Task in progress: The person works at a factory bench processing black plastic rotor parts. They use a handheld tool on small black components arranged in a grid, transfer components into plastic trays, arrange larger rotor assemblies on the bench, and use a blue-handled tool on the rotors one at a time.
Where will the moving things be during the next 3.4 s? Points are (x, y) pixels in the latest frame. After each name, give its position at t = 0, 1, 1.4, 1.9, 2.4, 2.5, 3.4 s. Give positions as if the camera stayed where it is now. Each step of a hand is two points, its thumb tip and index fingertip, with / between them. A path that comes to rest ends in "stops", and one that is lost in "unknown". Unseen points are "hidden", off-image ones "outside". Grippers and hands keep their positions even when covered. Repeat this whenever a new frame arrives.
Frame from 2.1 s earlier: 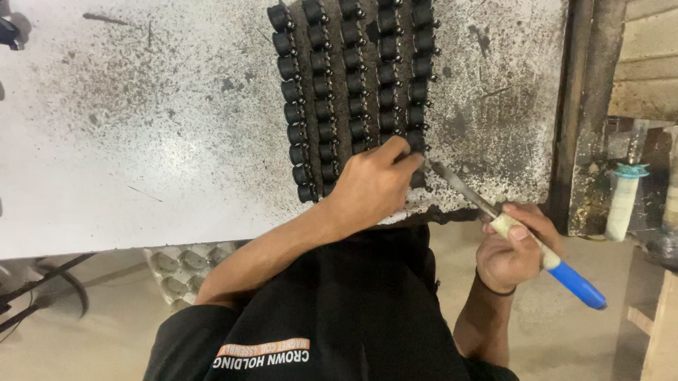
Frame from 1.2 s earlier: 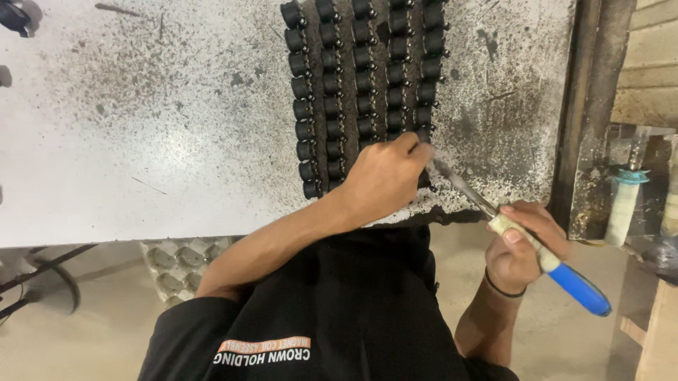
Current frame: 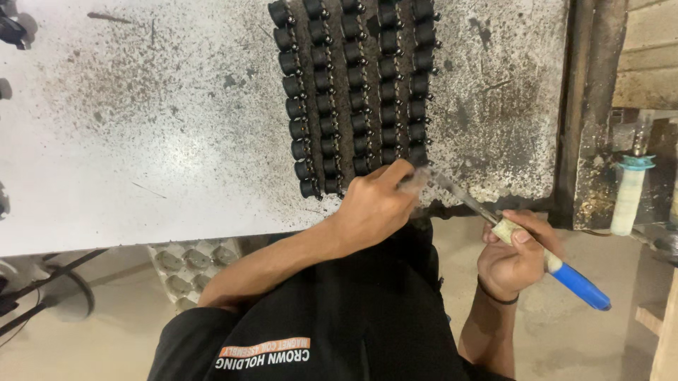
blue-handled soldering iron: (524, 243) (517, 257) (526, 259) (525, 258) outside outside outside
thin solder wire: hidden hidden hidden hidden (379, 191) (360, 202) (225, 207)
left hand: (412, 197)/(424, 173) (406, 190)/(419, 174) (407, 191)/(421, 173) (402, 185)/(426, 166) (365, 205)/(376, 195) (340, 217)/(353, 210) (206, 220)/(211, 211)
right hand: (523, 236)/(510, 221) (512, 245)/(509, 227) (518, 247)/(520, 227) (516, 247)/(517, 229) outside outside (238, 196)/(247, 193)

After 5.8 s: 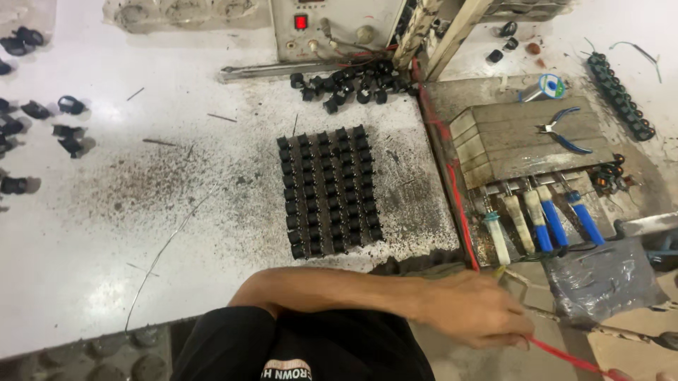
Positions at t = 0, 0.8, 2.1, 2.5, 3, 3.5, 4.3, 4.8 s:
red test leads with white probes: (524, 339) (437, 319) (439, 275) (438, 269) (426, 256) (419, 236) (418, 225) (416, 209)
left hand: (523, 357)/(525, 339) (408, 317)/(429, 317) (395, 315)/(398, 309) (399, 316)/(399, 311) (398, 321)/(398, 318) (397, 326)/(402, 318) (398, 325)/(401, 314) (404, 319)/(409, 309)
right hand: (675, 313)/(672, 310) (569, 267)/(567, 261) (410, 231)/(408, 226) (412, 226)/(412, 218) (403, 216)/(404, 211) (402, 202)/(403, 197) (400, 187)/(401, 182) (398, 174)/(399, 171)

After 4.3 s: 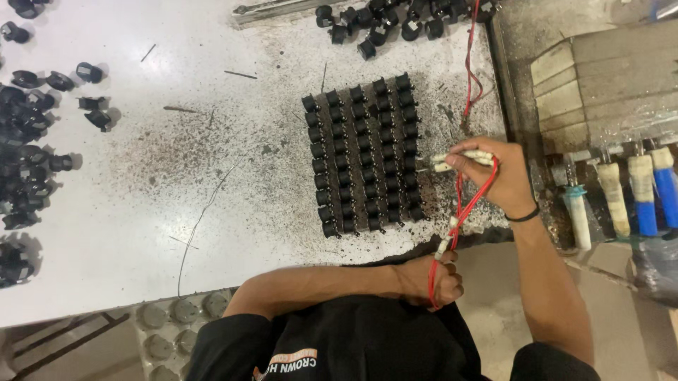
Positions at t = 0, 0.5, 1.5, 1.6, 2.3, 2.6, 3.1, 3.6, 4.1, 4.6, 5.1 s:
red test leads with white probes: (471, 203) (470, 191) (476, 164) (488, 163) (477, 142) (473, 153) (467, 152) (461, 165) (461, 180) (463, 187) (468, 193)
left hand: (439, 302)/(444, 292) (447, 299)/(453, 289) (465, 308)/(482, 272) (463, 307)/(484, 270) (457, 300)/(493, 262) (451, 296)/(493, 268) (457, 283)/(493, 269) (454, 286)/(491, 274) (449, 289)/(482, 279) (455, 288)/(484, 279) (451, 292)/(476, 280)
right hand: (452, 158)/(454, 151) (450, 141)/(452, 136) (450, 99)/(451, 94) (453, 89)/(454, 84) (435, 66)/(437, 64) (429, 71)/(431, 66) (417, 81)/(420, 76) (421, 95)/(423, 89) (422, 112)/(424, 104) (417, 128)/(418, 121) (417, 141)/(418, 134)

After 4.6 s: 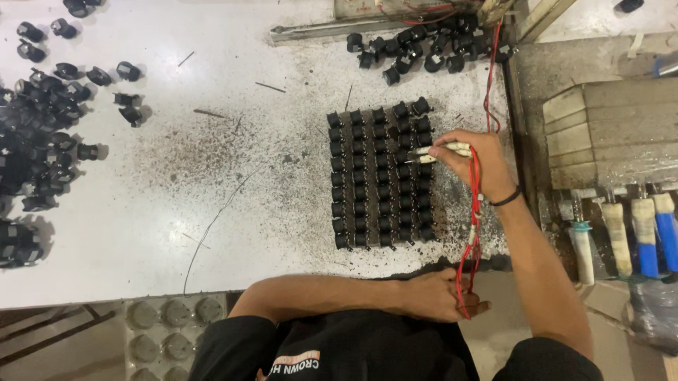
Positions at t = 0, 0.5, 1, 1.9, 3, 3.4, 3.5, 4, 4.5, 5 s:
red test leads with white probes: (475, 212) (479, 218) (482, 227) (490, 259) (480, 284) (467, 275) (473, 269) (473, 253) (472, 239) (468, 226)
left hand: (458, 312)/(487, 306) (453, 316)/(479, 306) (450, 316)/(476, 303) (451, 314)/(474, 303) (451, 313)/(462, 306) (452, 312)/(463, 306) (450, 313)/(466, 308) (454, 310)/(472, 304) (451, 312)/(463, 306) (451, 312)/(471, 306)
right hand: (435, 153)/(436, 146) (434, 165)/(435, 158) (436, 183)/(438, 176) (444, 222)/(449, 215) (434, 250)/(438, 240) (420, 243)/(423, 233) (423, 234)/(427, 225) (421, 215)/(426, 205) (419, 199)/(424, 189) (417, 180)/(422, 170)

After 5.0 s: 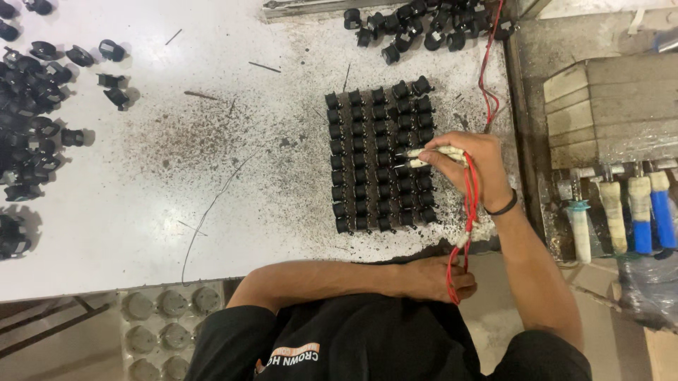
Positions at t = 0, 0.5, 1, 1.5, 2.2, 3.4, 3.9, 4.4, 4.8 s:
red test leads with white probes: (471, 206) (465, 202) (467, 187) (463, 175) (457, 161) (431, 170) (437, 181) (440, 189) (444, 197)
left hand: (451, 293)/(471, 286) (448, 292)/(466, 287) (449, 291)/(467, 286) (456, 289)/(492, 277) (463, 287)/(495, 271) (460, 288)/(495, 274) (451, 292)/(485, 287) (451, 294)/(467, 287) (449, 294)/(465, 287)
right hand: (420, 161)/(425, 151) (417, 150)/(423, 142) (419, 128)/(424, 119) (417, 109)/(421, 102) (408, 84)/(411, 79) (383, 103)/(387, 98) (384, 120)/(388, 114) (388, 137)/(390, 131) (392, 153)/(397, 146)

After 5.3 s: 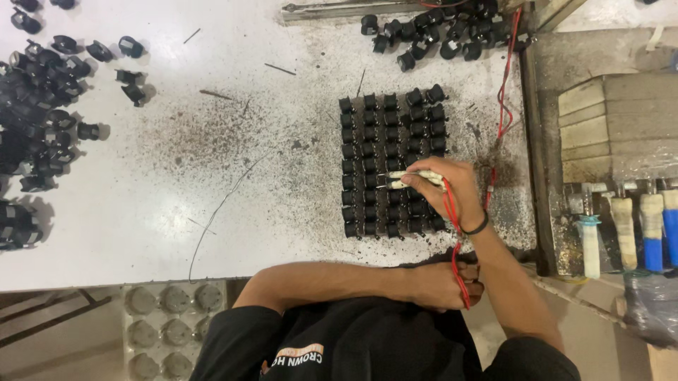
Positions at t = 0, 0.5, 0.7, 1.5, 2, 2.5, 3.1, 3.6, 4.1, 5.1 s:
red test leads with white probes: (453, 217) (456, 235) (445, 235) (454, 259) (441, 263) (420, 256) (418, 244) (419, 230) (422, 216) (420, 195)
left hand: (446, 307)/(472, 297) (452, 308)/(466, 295) (453, 318)/(455, 298) (447, 301)/(447, 294) (448, 299)/(449, 293) (447, 293)/(444, 289) (448, 299)/(453, 290) (450, 303)/(453, 293) (447, 307)/(448, 296) (463, 306)/(483, 297)
right hand: (406, 179)/(412, 170) (410, 197)/(415, 188) (402, 197)/(407, 189) (409, 231)/(413, 219) (400, 238)/(405, 226) (382, 234)/(384, 223) (376, 217)/(380, 207) (375, 200)/(380, 190) (374, 181)/(379, 172) (371, 148)/(376, 139)

